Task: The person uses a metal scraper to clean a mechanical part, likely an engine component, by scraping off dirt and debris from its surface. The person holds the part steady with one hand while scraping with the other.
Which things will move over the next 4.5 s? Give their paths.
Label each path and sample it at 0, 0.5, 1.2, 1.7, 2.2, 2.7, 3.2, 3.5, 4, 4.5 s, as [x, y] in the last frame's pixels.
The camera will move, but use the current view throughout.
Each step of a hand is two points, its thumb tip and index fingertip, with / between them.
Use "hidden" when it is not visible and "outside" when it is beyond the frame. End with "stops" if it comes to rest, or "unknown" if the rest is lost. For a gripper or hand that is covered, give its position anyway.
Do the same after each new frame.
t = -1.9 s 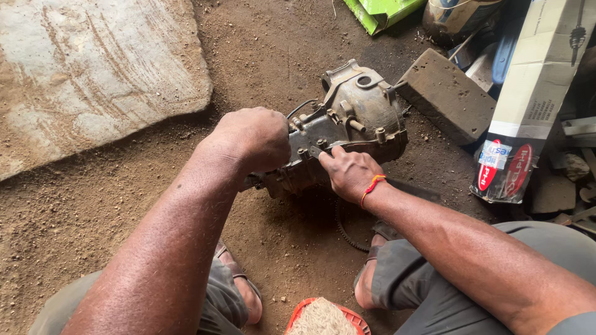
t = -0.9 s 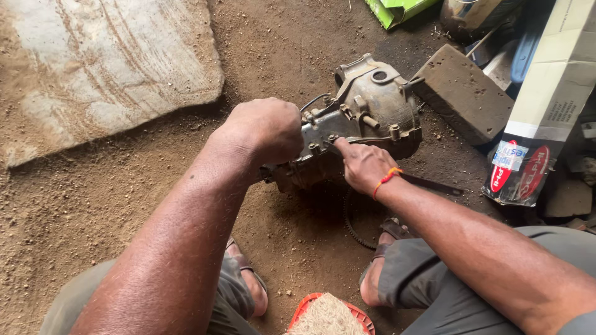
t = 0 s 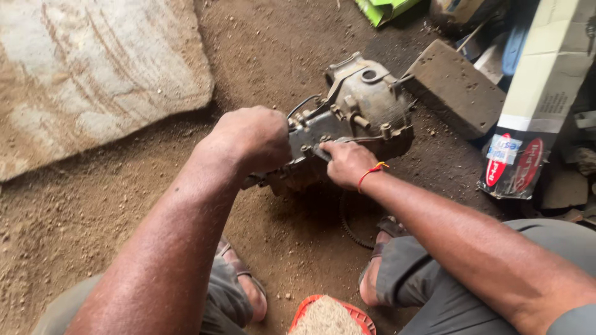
flat metal scraper blade: [333, 162] [327, 155] [326, 158] [326, 156] [323, 153] [323, 150] [323, 147] [322, 145] [387, 154] [383, 139]
left hand: [276, 145]/[270, 157] [277, 160]/[267, 161] [269, 143]/[267, 155] [269, 146]/[266, 155] [259, 142]/[256, 148] [254, 142]/[253, 137] [255, 148]/[261, 128] [263, 149]/[262, 127] [264, 152]/[262, 126] [266, 156]/[262, 128]
right hand: [333, 157]/[320, 143] [333, 155]/[323, 143] [333, 163]/[324, 147] [330, 159]/[321, 143] [333, 158]/[321, 142] [333, 154]/[321, 141] [326, 152]/[316, 134] [324, 147]/[312, 132] [325, 146]/[312, 137] [326, 144]/[313, 140]

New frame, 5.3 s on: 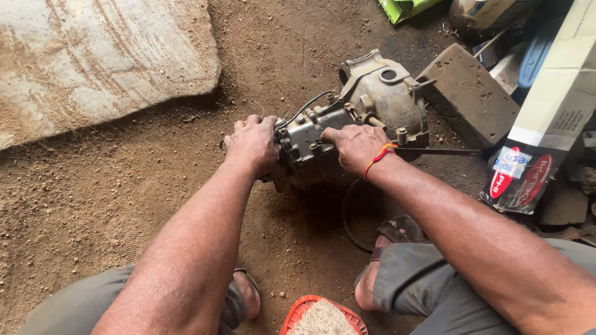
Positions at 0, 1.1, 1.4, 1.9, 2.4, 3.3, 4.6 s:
metal gearbox housing: [352, 123] [350, 121] [350, 121] [350, 122] [349, 123] [348, 135] [373, 158]
flat metal scraper blade: [402, 150] [395, 141] [399, 148] [397, 141] [399, 144] [397, 197] [343, 171]
left hand: [271, 151]/[273, 124] [276, 152]/[273, 124] [270, 158]/[272, 125] [268, 153]/[271, 127] [275, 151]/[274, 125] [263, 163]/[274, 147] [269, 194]/[256, 174]
right hand: [343, 148]/[326, 138] [334, 143]/[329, 142] [338, 141]/[337, 142] [339, 147]/[322, 141] [343, 147]/[330, 143] [348, 176]/[334, 158] [345, 182]/[345, 148]

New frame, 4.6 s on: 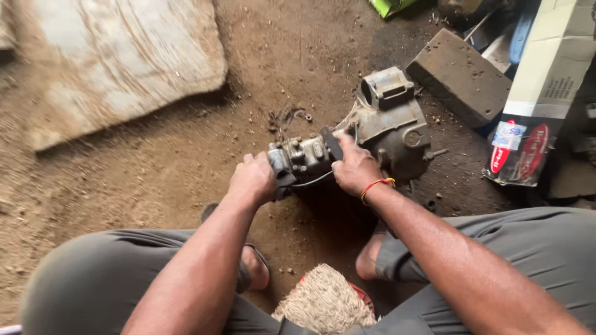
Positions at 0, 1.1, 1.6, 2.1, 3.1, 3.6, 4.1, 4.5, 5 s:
metal gearbox housing: [363, 140] [357, 144] [357, 148] [343, 137] stops
flat metal scraper blade: [337, 152] [330, 187] [353, 227] [405, 47] [371, 164] [357, 186] [497, 72] [357, 54] [325, 96]
small dark rag: [282, 167] [287, 170] [286, 168] [286, 96] [293, 125] [296, 132] [302, 134] [299, 139] [301, 130]
left hand: [274, 176]/[263, 160] [294, 203]/[265, 149] [280, 194]/[265, 156] [277, 103]/[266, 96] [288, 139]/[279, 122] [289, 140]/[284, 126] [293, 141]/[288, 132] [292, 146]/[288, 137] [292, 135]/[289, 121]
right hand: [338, 161]/[338, 132] [336, 195]/[329, 168] [338, 174]/[343, 176] [384, 60]/[380, 60] [346, 133]/[357, 114] [362, 148]/[361, 123] [430, 81]/[425, 84] [323, 90]/[316, 89] [328, 97]/[319, 95]

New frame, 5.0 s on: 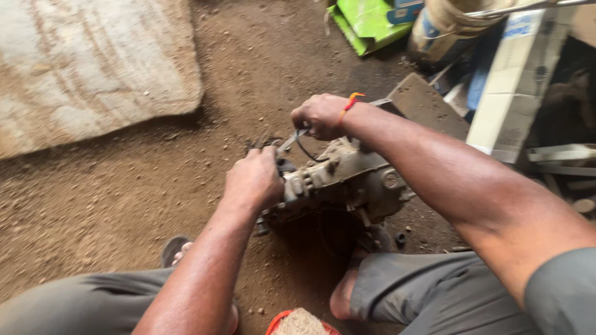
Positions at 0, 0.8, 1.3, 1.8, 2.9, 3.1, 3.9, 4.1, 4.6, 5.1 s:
flat metal scraper blade: [307, 130] [289, 154] [330, 157] [378, 104] [421, 136] [415, 135] [420, 126] [407, 135] [407, 137] [411, 139]
small dark rag: [284, 167] hidden hidden hidden [273, 134] [289, 128] [298, 150] [298, 153] stops
left hand: [274, 172]/[271, 156] [265, 178]/[262, 161] [270, 177]/[261, 169] [262, 180]/[257, 170] [254, 141]/[247, 142] [270, 135]/[264, 133] [277, 152]/[279, 148] stops
right hand: [310, 132]/[300, 129] [298, 153]/[291, 150] [292, 163]/[289, 155] [341, 107]/[344, 108] [369, 155]/[370, 156] [365, 158]/[367, 158] [368, 152]/[370, 152] [364, 154]/[365, 152] [365, 147]/[367, 145] [365, 160]/[366, 154]

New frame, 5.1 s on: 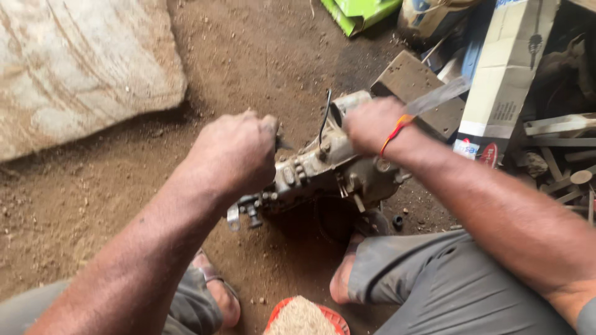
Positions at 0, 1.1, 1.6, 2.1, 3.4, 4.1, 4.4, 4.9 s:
metal gearbox housing: [326, 166] [326, 166] [330, 159] [323, 165] [315, 161] stops
flat metal scraper blade: [406, 112] [413, 115] [414, 121] [399, 133] [389, 109] [400, 97] [405, 92] [386, 100]
small dark rag: [280, 142] [288, 154] hidden hidden hidden hidden hidden hidden
left hand: [260, 142]/[259, 138] [269, 155]/[270, 152] [255, 192]/[256, 160] [253, 187]/[257, 169] [240, 194]/[245, 171] [230, 197]/[242, 171] [232, 197]/[243, 170] [238, 193]/[245, 173]
right hand: [357, 139]/[359, 132] [366, 138]/[360, 136] [362, 143]/[357, 141] [349, 154]/[350, 156] [343, 146]/[342, 141] [346, 141]/[346, 138] [350, 138]/[351, 134] [347, 145]/[339, 145]

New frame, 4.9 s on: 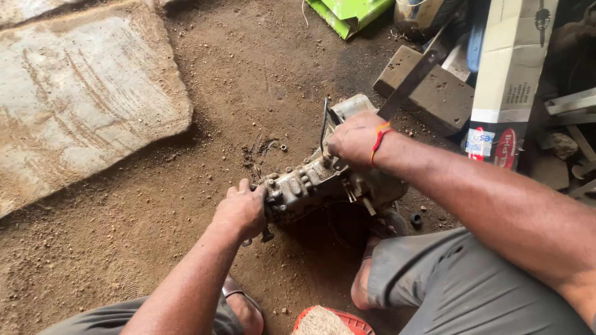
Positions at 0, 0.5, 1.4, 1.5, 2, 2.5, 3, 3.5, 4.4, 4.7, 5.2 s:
flat metal scraper blade: [389, 108] [390, 122] [394, 120] [389, 123] [391, 114] [393, 114] [408, 114] [405, 123] [391, 137] [388, 125] [387, 132]
right hand: [356, 155]/[348, 156] [349, 159]/[337, 164] [351, 160]/[338, 162] [349, 162]/[336, 166] [358, 159]/[347, 160] [351, 151]/[353, 150] [353, 155]/[355, 150] [357, 157]/[350, 155] [337, 163]/[330, 160] [340, 157]/[333, 154] [342, 171]/[339, 166]

